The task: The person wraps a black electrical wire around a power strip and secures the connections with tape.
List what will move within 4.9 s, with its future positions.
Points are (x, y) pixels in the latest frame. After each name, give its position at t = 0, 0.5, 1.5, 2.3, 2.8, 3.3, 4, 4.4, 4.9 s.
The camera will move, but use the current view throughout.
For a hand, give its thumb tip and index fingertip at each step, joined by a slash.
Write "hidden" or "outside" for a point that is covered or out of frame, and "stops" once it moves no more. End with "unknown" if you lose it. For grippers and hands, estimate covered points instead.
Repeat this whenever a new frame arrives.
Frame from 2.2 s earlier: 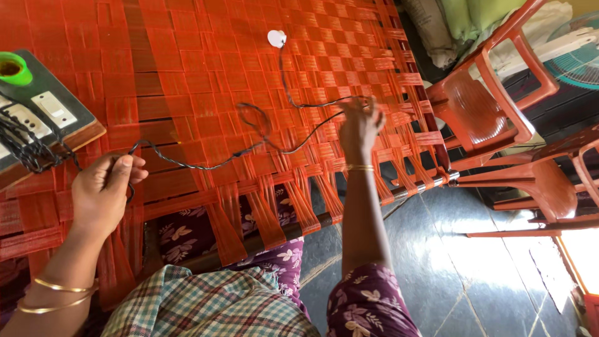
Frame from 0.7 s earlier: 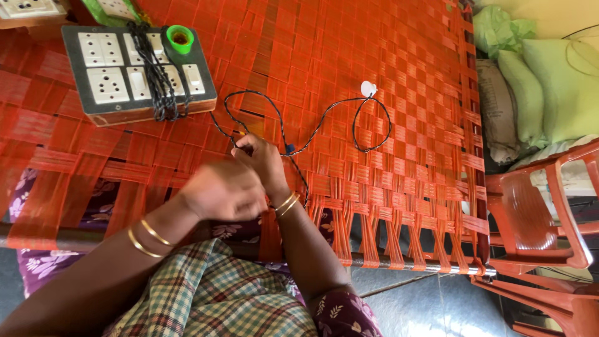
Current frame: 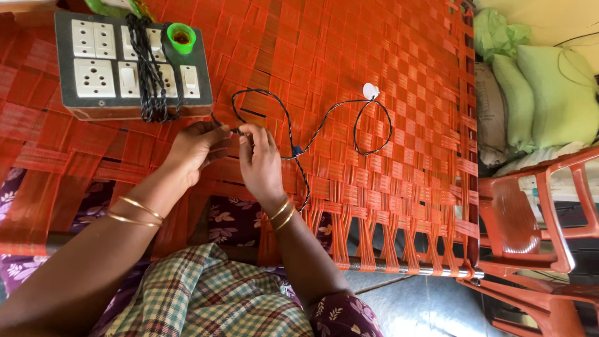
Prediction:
dark power strip box with white sockets and green bulb holder: (134, 66) (134, 66) (134, 66) (148, 69) (152, 80) (124, 112) stops
black twisted wire with white plug: (296, 154) (297, 140) (292, 145) (282, 148) (278, 147) (272, 153) (260, 166) (245, 167) (238, 173)
left hand: (226, 129)/(225, 130) (226, 136)/(219, 135) (186, 151)/(174, 77) (169, 121)/(126, 55) (182, 136)/(141, 60) (204, 177)/(193, 190) (213, 184)/(216, 183) (225, 192)/(228, 190) (214, 181)/(215, 176)
right hand: (242, 138)/(244, 129) (242, 141)/(238, 133) (236, 154)/(232, 160) (185, 184)/(179, 160) (205, 174)/(203, 150) (242, 165)/(230, 139) (230, 207)/(237, 200) (253, 190)/(251, 180) (236, 200)/(234, 198)

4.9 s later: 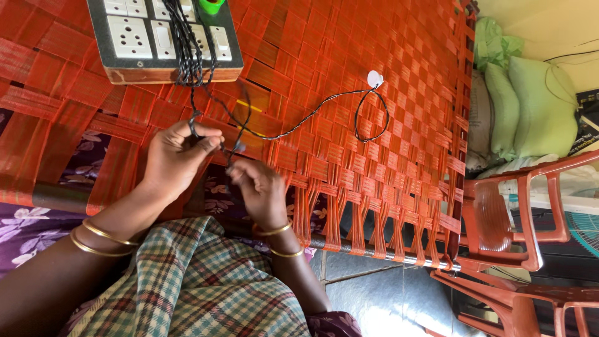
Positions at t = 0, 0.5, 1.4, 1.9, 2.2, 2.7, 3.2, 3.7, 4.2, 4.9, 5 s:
black twisted wire with white plug: (243, 139) (248, 141) (251, 145) (269, 158) (274, 175) (247, 191) (217, 150) (192, 107) (243, 177) (279, 181) (297, 169)
left hand: (217, 143)/(220, 138) (226, 156)/(234, 152) (217, 149)/(220, 146) (209, 160)/(200, 175) (223, 179)/(244, 171) (212, 206)/(205, 193) (17, 77)/(61, 128) (27, 88)/(42, 105) (223, 210)/(218, 196) (219, 218)/(231, 207) (220, 204)/(233, 188)
right hand: (237, 166)/(235, 165) (236, 170)/(235, 164) (244, 177)/(251, 159) (270, 178)/(261, 175) (247, 188)/(238, 195) (261, 190)/(262, 185) (273, 187)/(278, 185) (259, 177)/(263, 160) (261, 221)/(251, 215) (338, 208)/(335, 211) (359, 167)/(355, 170)

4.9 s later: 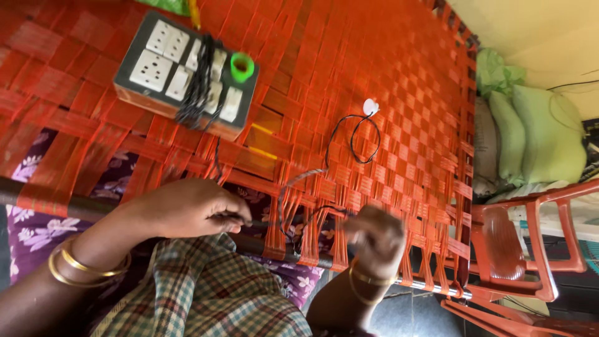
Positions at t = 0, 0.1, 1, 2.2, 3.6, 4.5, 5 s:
dark power strip box with white sockets and green bulb holder: (187, 77) (187, 77) (187, 77) (188, 69) (286, 157) (308, 167) (295, 163)
black twisted wire with white plug: (295, 197) (312, 186) (319, 174) (278, 167) (326, 220) (350, 228) (343, 224)
left hand: (238, 231)/(249, 221) (240, 218)/(252, 203) (249, 184)/(269, 138) (208, 142)/(239, 73) (250, 144)/(241, 134) (265, 182)/(255, 136) (261, 167)/(236, 137)
right hand: (350, 223)/(347, 226) (370, 184)/(366, 188) (377, 187)/(374, 186) (259, 250)/(259, 241) (291, 303)/(283, 289) (331, 318)/(310, 294) (335, 322)/(312, 300)

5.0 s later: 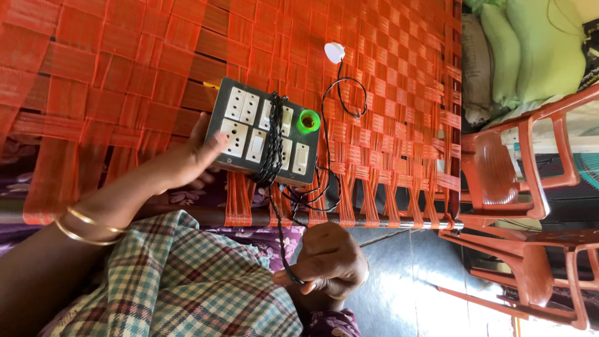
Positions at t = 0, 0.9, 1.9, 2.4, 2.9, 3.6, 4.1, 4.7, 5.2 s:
dark power strip box with white sockets and green bulb holder: (264, 134) (249, 153) (121, 14) (103, 27) (76, 21) stops
black twisted wire with white plug: (309, 197) (311, 204) (252, 108) (241, 101) (236, 95) (227, 112) (285, 111) (304, 128) (308, 127)
left hand: (227, 144)/(199, 114) (210, 144)/(213, 117) (77, 34)/(86, 35) (65, 44)/(64, 42) (175, 136)/(185, 107) (186, 151)/(178, 142) (185, 153)/(177, 146) (182, 150)/(171, 143) (189, 147)/(187, 140)
right hand: (307, 303)/(283, 282) (350, 199)/(354, 192) (187, 117)/(192, 113) (183, 133)/(176, 114) (201, 128)/(197, 122) (228, 135)/(239, 125) (364, 104)/(357, 101) (416, 123)/(409, 120) (191, 159)/(179, 119)

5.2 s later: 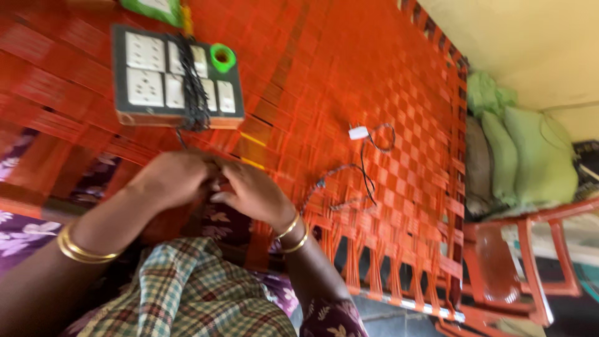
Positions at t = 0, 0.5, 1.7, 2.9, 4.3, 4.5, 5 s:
dark power strip box with white sockets and green bulb holder: (178, 80) (178, 80) (181, 94) (190, 100) (189, 220) (180, 174) (135, 73)
black twisted wire with white plug: (323, 183) (317, 177) (277, 180) (216, 76) (227, 141) (304, 145) (214, 170)
yellow screwdriver: (187, 21) (187, 21) (187, 21) (193, 8) (206, 86) (188, 74) (188, 74)
left hand: (212, 184)/(210, 178) (191, 148)/(204, 130) (170, 152)/(177, 62) (169, 164)/(206, 91) (135, 175)/(145, 140) (92, 134)/(136, 123) (54, 74)/(104, 51)
right hand: (215, 195)/(214, 159) (216, 210)/(223, 203) (288, 190)/(275, 188) (186, 33)/(190, 24) (202, 106)/(213, 94) (212, 137)/(206, 127) (214, 178)/(203, 181)

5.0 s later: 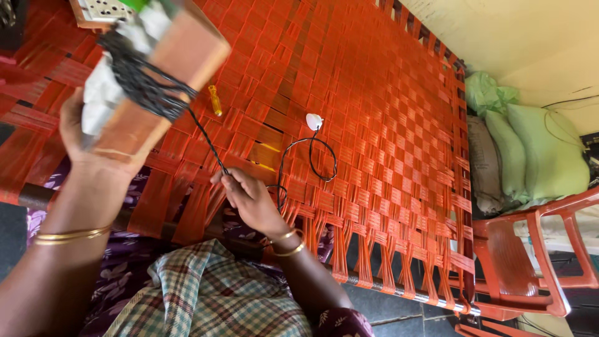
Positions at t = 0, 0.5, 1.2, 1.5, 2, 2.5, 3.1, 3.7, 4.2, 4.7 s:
dark power strip box with white sockets and green bulb holder: (150, 82) (190, 124) (196, 140) (196, 140) (196, 140) (196, 140) (196, 140) (196, 140) (196, 140) (205, 134)
black twisted wire with white plug: (225, 171) (263, 198) (257, 208) (259, 214) (255, 210) (284, 194) (326, 187) (271, 200) (286, 178) (272, 158)
left hand: (76, 88)/(120, 64) (133, 97)/(137, 90) (171, 133)/(138, 95) (228, 217)/(249, 194) (231, 201)/(234, 191) (234, 200)/(229, 194) (236, 201)/(232, 197) (237, 203)/(230, 198) (231, 199)/(235, 191) (188, 164)/(139, 113)
right hand: (225, 179)/(215, 183) (248, 212)/(243, 207) (231, 237)/(220, 214) (242, 230)/(233, 210) (245, 247)/(248, 194) (316, 195)/(314, 191) (419, 167)/(416, 167) (251, 214)/(247, 193) (324, 180)/(316, 174) (289, 110)/(286, 101)

